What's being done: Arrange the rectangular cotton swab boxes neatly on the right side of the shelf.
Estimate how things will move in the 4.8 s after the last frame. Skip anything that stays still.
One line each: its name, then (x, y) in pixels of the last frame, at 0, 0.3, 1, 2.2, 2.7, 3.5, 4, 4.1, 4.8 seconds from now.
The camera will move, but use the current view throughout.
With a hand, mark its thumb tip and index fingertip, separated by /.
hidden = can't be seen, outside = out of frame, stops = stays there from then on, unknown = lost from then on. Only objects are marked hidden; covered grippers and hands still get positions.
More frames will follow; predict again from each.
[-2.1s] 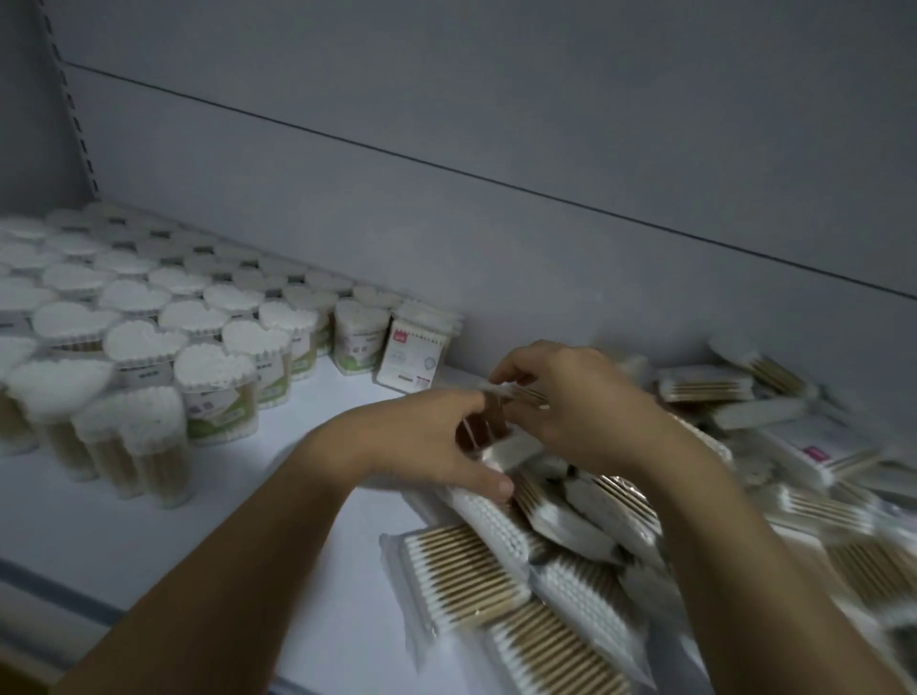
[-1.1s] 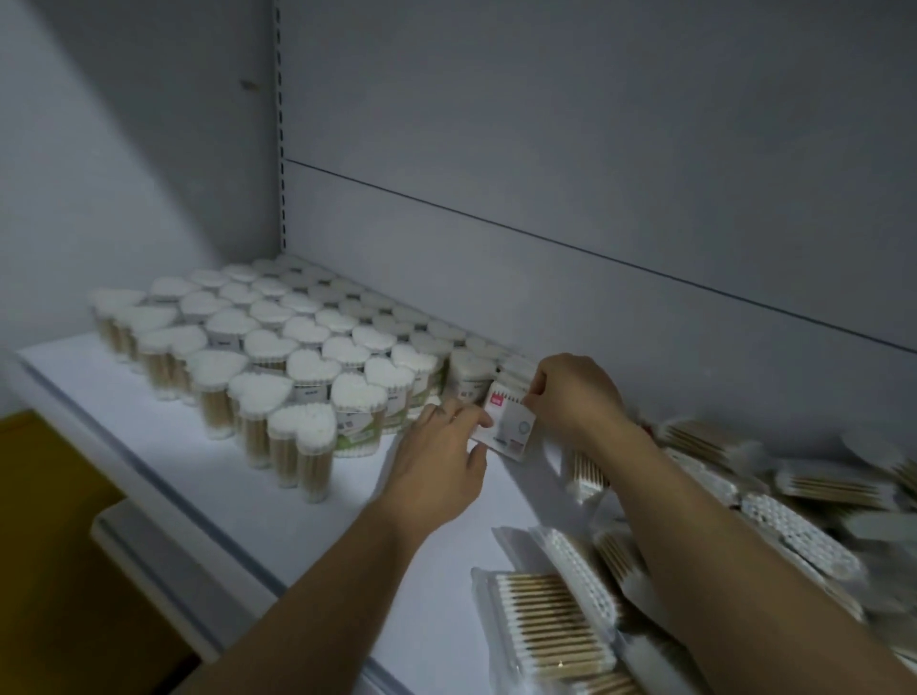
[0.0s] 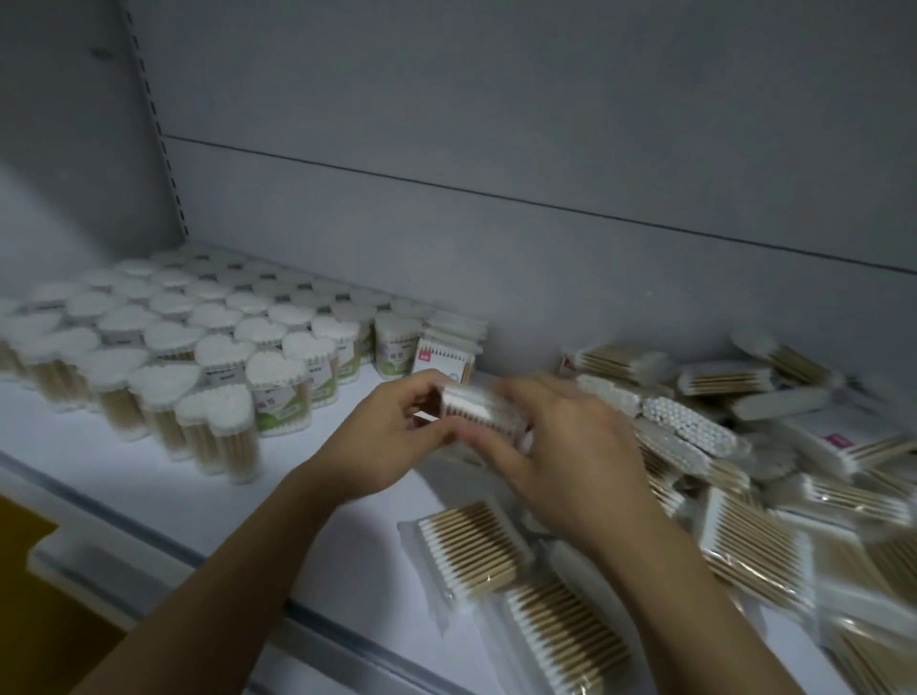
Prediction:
rectangular cotton swab pack: (480, 413) (453, 392) (429, 384) (403, 385) (403, 385) hidden hidden hidden hidden
rectangular cotton swab pack: (468, 550) (468, 550) (468, 550) (432, 504) (436, 508) (388, 389) (356, 378) stops
rectangular cotton swab pack: hidden hidden hidden hidden hidden (427, 483) (427, 483) (427, 483) (399, 426)
left hand: (468, 424)/(476, 410) (418, 399)/(401, 363) (399, 431)/(420, 406) (451, 508)/(460, 474) (435, 497)/(457, 487) (388, 421)/(400, 386) (441, 458)/(454, 414) (482, 496)/(506, 429) (424, 411)/(423, 395)
right hand: (463, 416)/(489, 398) (460, 386)/(472, 359) (436, 371)/(453, 345) (487, 472)/(475, 466) (429, 555)/(446, 482) (440, 376)/(451, 365) (517, 465)/(513, 422) (536, 505)/(530, 458) (436, 429)/(455, 399)

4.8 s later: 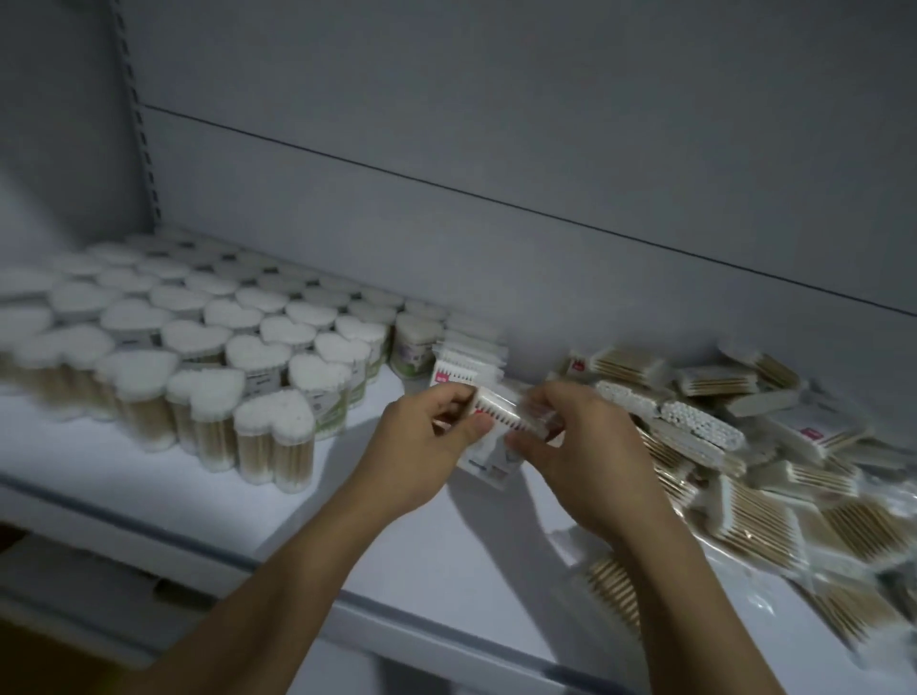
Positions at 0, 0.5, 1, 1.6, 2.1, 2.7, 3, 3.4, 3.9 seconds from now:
rectangular cotton swab pack: (497, 433) (453, 411) (451, 412) (451, 412) (451, 412) (451, 412) hidden hidden hidden
rectangular cotton swab pack: (613, 590) (613, 590) (613, 590) (657, 612) (565, 537) (454, 438) (444, 425) stops
left hand: (489, 415)/(488, 400) (439, 444)/(450, 422) (591, 608)/(602, 533) (620, 609)/(621, 597) (570, 467)/(570, 476) (417, 440)/(411, 400) (421, 450)/(420, 411) (506, 497)/(510, 456) (626, 558)/(628, 519)
right hand: (506, 433)/(517, 404) (466, 393)/(478, 372) (599, 528)/(587, 458) (656, 593)/(643, 540) (569, 526)/(570, 480) (469, 420)/(474, 405) (457, 413)/(466, 390) (558, 504)/(561, 469) (595, 607)/(620, 546)

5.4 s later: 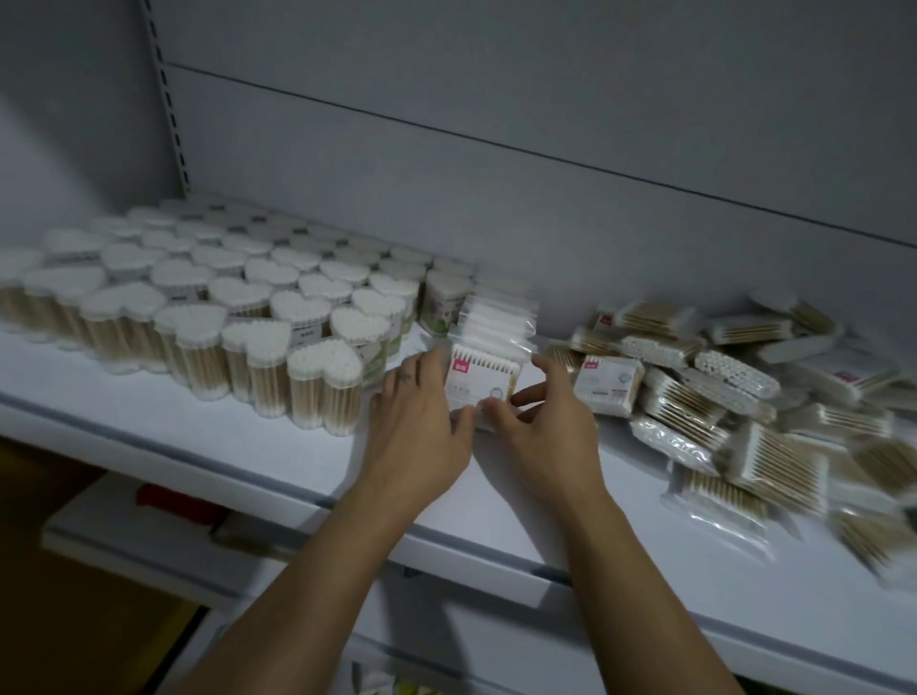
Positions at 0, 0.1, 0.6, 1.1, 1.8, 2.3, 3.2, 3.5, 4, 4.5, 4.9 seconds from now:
rectangular cotton swab pack: (608, 385) (608, 385) (593, 384) (606, 345) (488, 419) (472, 401) (466, 404) (466, 404) hidden hidden hidden
rectangular cotton swab pack: (676, 441) (676, 441) (676, 441) (676, 441) (676, 441) (676, 441) (674, 456) (657, 432) (589, 335) (493, 392) (473, 416)
left hand: (468, 404)/(446, 346) (470, 403)/(453, 343) (550, 441)/(553, 427) (561, 367)/(547, 339) (446, 421)/(424, 369) (456, 434)/(443, 369) (649, 457)/(666, 429) (656, 428)/(661, 411) (616, 359)/(593, 294) (483, 378)/(484, 332) (457, 427)/(421, 359)
right hand: (488, 393)/(524, 349) (505, 392)/(547, 344) (601, 394)/(608, 362) (616, 378)/(625, 349) (497, 407)/(517, 384) (477, 387)/(495, 359) (698, 481)/(690, 433) (669, 454)/(681, 409) (594, 362)/(603, 346) (503, 391)/(522, 358) (483, 413)/(507, 404)

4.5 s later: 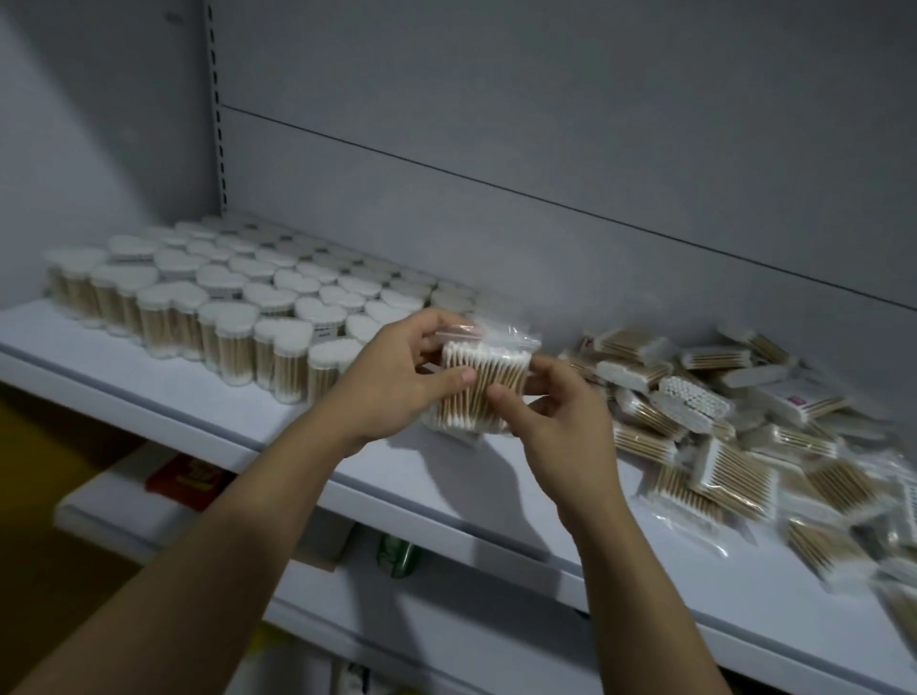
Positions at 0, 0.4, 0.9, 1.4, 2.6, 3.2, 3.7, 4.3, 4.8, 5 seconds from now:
rectangular cotton swab pack: (481, 384) (464, 411) (463, 411) (472, 397) stops
rectangular cotton swab pack: (563, 381) (563, 381) (563, 381) (575, 387) (573, 319) (588, 303) (557, 331) (546, 331) stops
left hand: (474, 371)/(477, 334) (450, 420)/(423, 360) (442, 422)/(435, 369) (577, 376)/(576, 355) (606, 303)/(578, 295) (590, 289)/(593, 278) (555, 313)/(562, 306) (539, 310)/(545, 309) stops
right hand: (490, 383)/(507, 358) (473, 409)/(495, 402) (462, 419)/(490, 400) (565, 391)/(586, 363) (606, 322)/(621, 311) (597, 322)/(626, 304) (574, 377)/(584, 353) (597, 375)/(596, 370) (587, 381)/(594, 369) (599, 364)/(597, 374)

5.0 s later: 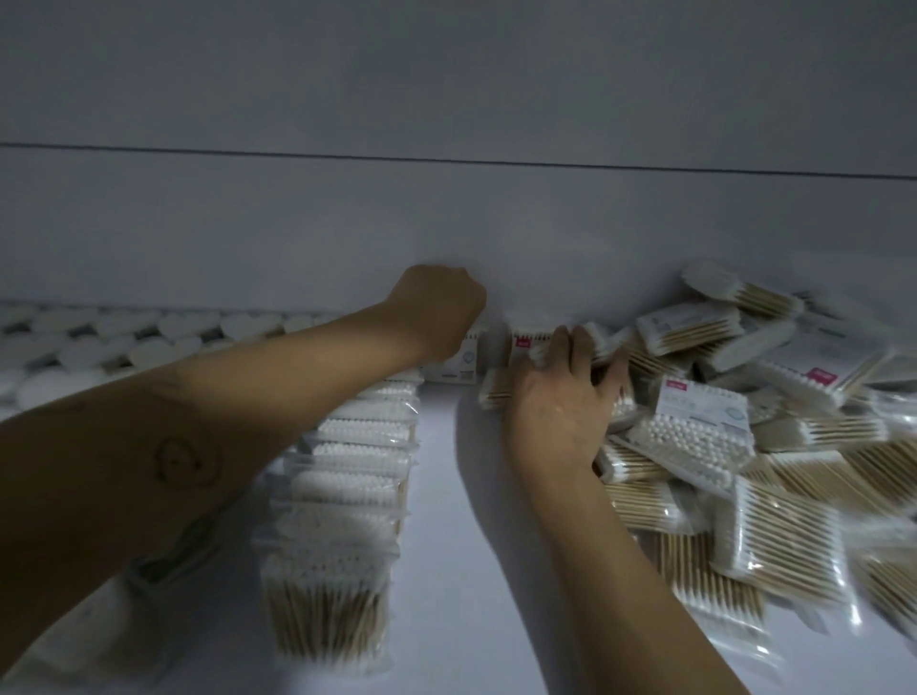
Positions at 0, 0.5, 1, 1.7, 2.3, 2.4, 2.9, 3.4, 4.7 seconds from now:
rectangular cotton swab pack: (496, 388) (522, 350) (532, 309) (467, 350) (456, 378) (455, 376) hidden hidden hidden
rectangular cotton swab pack: hidden hidden (507, 402) (507, 402) (511, 393) (514, 390) (546, 375) (534, 394) (465, 385)
left hand: (443, 319)/(449, 313) (487, 315)/(510, 281) (525, 275)/(527, 249) (496, 323)/(496, 290) (480, 345)/(491, 319) (468, 330)/(476, 321) (535, 403)/(523, 370) (515, 388)/(532, 354) (476, 360)/(486, 337)
right hand: (538, 383)/(540, 388) (521, 358)/(539, 353) (569, 294)/(545, 315) (529, 362)/(543, 339) (500, 387)/(524, 363) (517, 383)/(533, 346) (579, 373)/(563, 320) (575, 366)/(562, 349) (578, 357)/(588, 309)

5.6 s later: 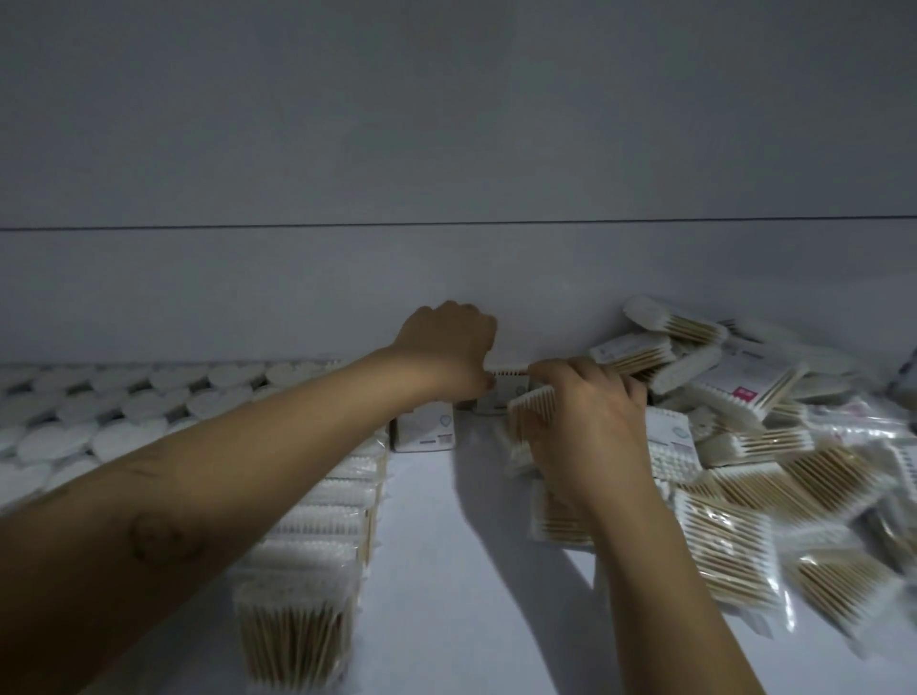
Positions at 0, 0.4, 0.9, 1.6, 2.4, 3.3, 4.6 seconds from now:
rectangular cotton swab pack: (503, 390) (507, 381) (502, 378) (426, 436) hidden hidden hidden
rectangular cotton swab pack: (530, 411) (530, 411) (530, 411) (530, 411) (569, 407) (446, 451) (442, 461)
rectangular cotton swab pack: (671, 447) (671, 447) (671, 447) (671, 447) (671, 447) (671, 447) (632, 460)
left hand: (492, 372)/(486, 345) (506, 374)/(498, 357) (491, 351)/(503, 328) (428, 402)/(435, 385) (551, 469)/(541, 399) (444, 449)/(437, 425) (626, 505)/(593, 441)
right hand: (532, 428)/(535, 385) (528, 418)/(531, 388) (496, 377)/(515, 340) (539, 413)/(521, 353) (603, 410)/(576, 367) (479, 432)/(479, 402) (645, 409)/(606, 387)

